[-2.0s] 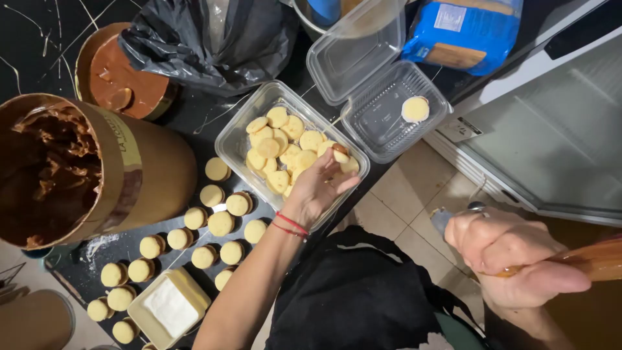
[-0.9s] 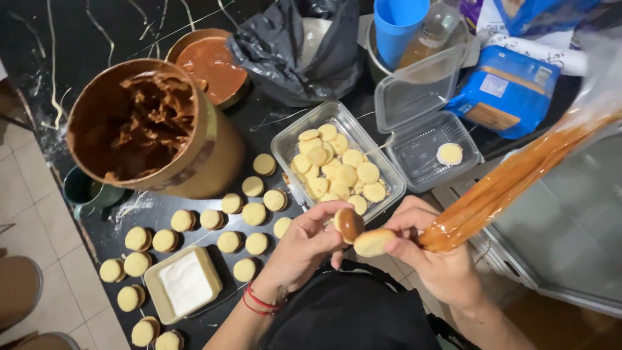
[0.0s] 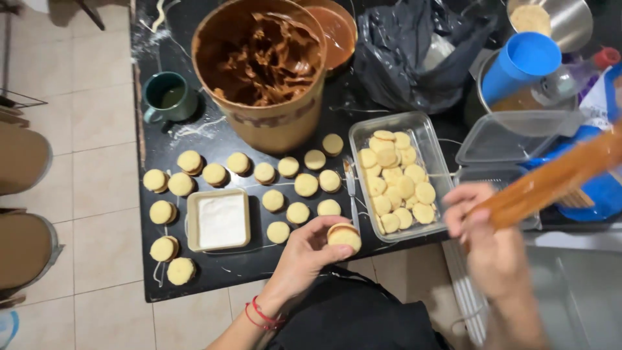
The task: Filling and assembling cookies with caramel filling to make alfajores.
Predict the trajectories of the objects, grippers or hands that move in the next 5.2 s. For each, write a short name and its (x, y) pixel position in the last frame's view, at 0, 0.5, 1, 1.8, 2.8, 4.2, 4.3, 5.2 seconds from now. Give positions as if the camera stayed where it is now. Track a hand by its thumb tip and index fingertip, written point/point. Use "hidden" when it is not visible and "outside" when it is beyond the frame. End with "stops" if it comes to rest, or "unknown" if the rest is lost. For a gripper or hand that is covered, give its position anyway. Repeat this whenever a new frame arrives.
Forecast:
piping bag of caramel: (554, 177) (414, 47) (421, 42) (381, 69) (367, 79) stops
metal table knife: (352, 194) (352, 194) (352, 194) (352, 194) (349, 188) (342, 233) (341, 234) (345, 240)
caramel-filled cookie (alfajor): (344, 238) (277, 253) (255, 267) (259, 268) (290, 245) (296, 243) (298, 243) (298, 238)
left hand: (349, 249)/(350, 224) (276, 253)/(280, 237) (254, 273)/(255, 255) (257, 270)/(258, 259) (287, 248)/(289, 238) (295, 257)/(305, 227) (296, 257)/(307, 228) (294, 250)/(306, 212)
right hand: (479, 209)/(455, 200) (412, 55)/(387, 78) (413, 41)/(410, 66) (386, 58)/(384, 73) (355, 217)/(358, 202) (394, 254)/(354, 222) (391, 253)/(349, 222) (387, 270)/(363, 240)

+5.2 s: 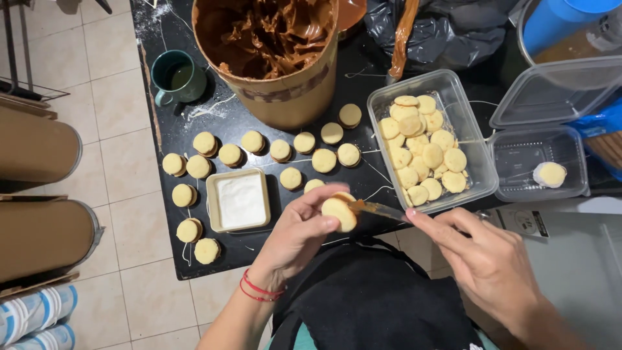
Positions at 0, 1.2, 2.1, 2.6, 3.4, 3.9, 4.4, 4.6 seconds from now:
metal table knife: (389, 212) (371, 227) (361, 230) (377, 223) (398, 212) (415, 210) (423, 203) (477, 206)
caramel-filled cookie (alfajor): (339, 212) (327, 215) (237, 199) (236, 204) (240, 203) (256, 199) (249, 192) (264, 177)
left hand: (337, 225)/(346, 184) (315, 216)/(331, 197) (239, 210)/(228, 194) (234, 208)/(235, 191) (238, 207)/(244, 189) (248, 203)/(251, 187) (245, 201)/(245, 195) (267, 191)/(260, 168)
right hand: (436, 243)/(412, 212) (419, 245)/(392, 221) (410, 241)/(382, 222) (418, 236)/(400, 217) (435, 230)/(419, 212) (444, 233)/(434, 210) (459, 233)/(447, 205) (497, 239)/(498, 213)

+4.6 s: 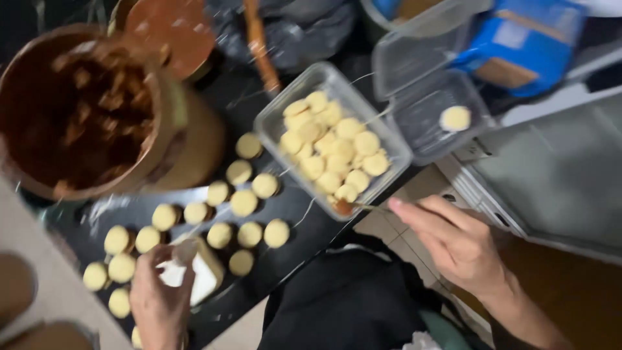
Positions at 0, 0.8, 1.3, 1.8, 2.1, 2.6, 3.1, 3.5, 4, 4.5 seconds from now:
metal table knife: (371, 207) (567, 186) (547, 181) (420, 176) (397, 160) (413, 183) (374, 192) (342, 213) (380, 165) (457, 159)
caramel-filled cookie (alfajor): (184, 253) (446, 87) (446, 96) stops
clear rectangular plastic tub: (333, 141) (333, 141) (333, 141) (333, 141) (330, 145) (343, 132) (342, 123) (305, 142) (295, 156) (283, 144)
pile of plain round cookies: (332, 148) (332, 148) (332, 148) (332, 148) (332, 148) (349, 138) (332, 132) (303, 147) (297, 148) (297, 148)
left hand: (194, 263)/(173, 247) (443, 82)/(452, 75) (380, 108)/(387, 100) (313, 124)/(307, 123) (316, 198)/(289, 176) (333, 175)/(316, 154) (356, 118)/(347, 97) (317, 159)/(313, 141) (261, 180)/(277, 178) (243, 188)/(263, 182)
right hand: (414, 221)/(399, 199) (577, 209)/(584, 188) (563, 202)/(559, 189) (404, 192)/(403, 193) (380, 183)/(381, 193) (387, 191)/(390, 198) (371, 191)/(374, 187) (357, 198)/(362, 199) (371, 169)/(367, 188) (433, 158)/(432, 146)

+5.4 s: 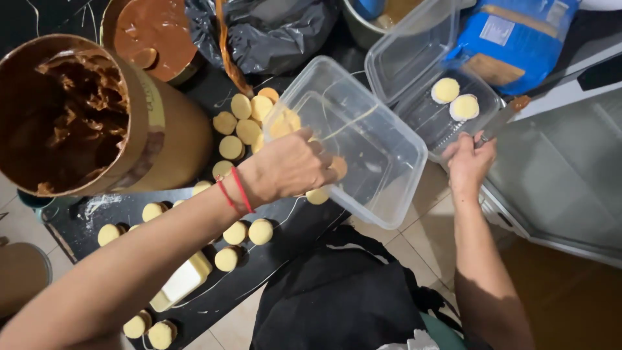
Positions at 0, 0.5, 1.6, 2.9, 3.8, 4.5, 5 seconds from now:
metal table knife: (498, 121) (511, 122) (496, 110) (32, 47) (85, 125) (170, 281) (165, 297)
clear rectangular plastic tub: (345, 141) (329, 124) (351, 132) (325, 148) stops
caramel-filled cookie (alfajor): hidden hidden hidden (218, 256) (135, 287) (114, 328) outside
clear hinged clamshell box: (442, 97) (441, 105) (443, 92) (388, 116) stops
left hand: (318, 174)/(324, 167) (273, 165)/(277, 162) (302, 158)/(303, 158) (204, 251)/(221, 236) (112, 300)/(140, 266) outside/(126, 278) outside/(123, 314)
right hand: (463, 134)/(469, 139) (469, 137)/(477, 144) (462, 125)/(469, 127) (43, 93)/(49, 91) (72, 100)/(92, 73) (209, 266)/(164, 271) (240, 277)/(158, 292)

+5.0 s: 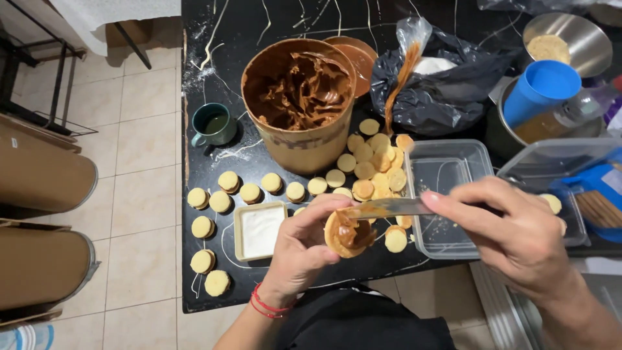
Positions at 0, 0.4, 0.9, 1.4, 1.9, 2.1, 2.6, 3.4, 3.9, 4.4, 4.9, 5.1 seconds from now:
metal table knife: (398, 207) (397, 209) (392, 233) (383, 207) (382, 191) (368, 197) (364, 185) (354, 191) (310, 49) (317, 74) (324, 98) (317, 127)
caramel-filled cookie (alfajor): (349, 232) (335, 234) (327, 219) (324, 213) (306, 238) (314, 240) (321, 239) (338, 227) (304, 234) (281, 249) (275, 224) (279, 219)
left hand: (337, 257)/(346, 205) (316, 253)/(342, 205) (311, 242)/(326, 194) (303, 228)/(332, 187) (297, 243)/(310, 229) (303, 242)/(317, 230) (312, 240)/(324, 229) (335, 231)/(341, 216) (303, 239)/(303, 222) (280, 255)/(276, 237) (272, 228)/(274, 214) (272, 221)/(281, 203)
right hand: (473, 218)/(437, 191) (462, 208)/(428, 203) (445, 260)/(422, 226) (431, 216)/(409, 197) (382, 207)/(388, 203) (363, 208)/(370, 200) (362, 187)/(367, 180) (347, 216)/(360, 211) (305, 81)/(309, 81) (299, 92)/(305, 93) (334, 89)/(346, 85) (338, 125)/(341, 131)

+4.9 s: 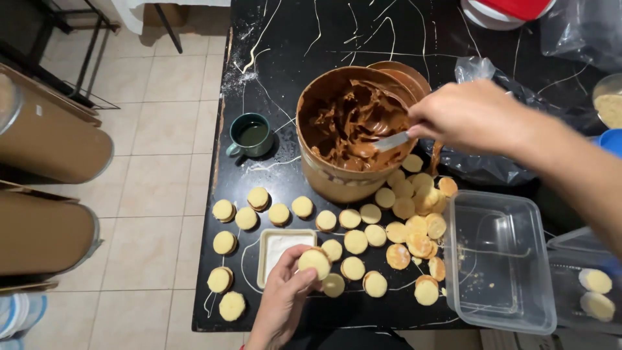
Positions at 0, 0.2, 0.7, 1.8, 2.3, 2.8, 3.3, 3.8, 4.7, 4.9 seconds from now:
metal table knife: (393, 141) (385, 175) (418, 286) (488, 287) (517, 295) (490, 322) (491, 317) (489, 313) (471, 305) (476, 287)
caramel-filled cookie (alfajor): (314, 264) (325, 266) (384, 288) (453, 304) (445, 314) (439, 297) (441, 296) (445, 299) (434, 284) (443, 300)
left hand: (313, 270)/(313, 250) (320, 270)/(327, 245) (369, 295)/(386, 265) (441, 313)/(462, 275) (433, 323)/(447, 281) (434, 304)/(445, 264) (431, 301)/(443, 264) (436, 308)/(443, 261) (431, 289)/(428, 235) (432, 298)/(437, 244)
right hand: (408, 135)/(419, 131) (411, 180)/(409, 183) (433, 300)/(426, 285) (527, 310)/(528, 292) (564, 317)/(564, 300) (532, 334)/(530, 319) (529, 330)/(531, 316) (525, 325)/(529, 314) (502, 322)/(504, 310) (506, 307)/(503, 288)

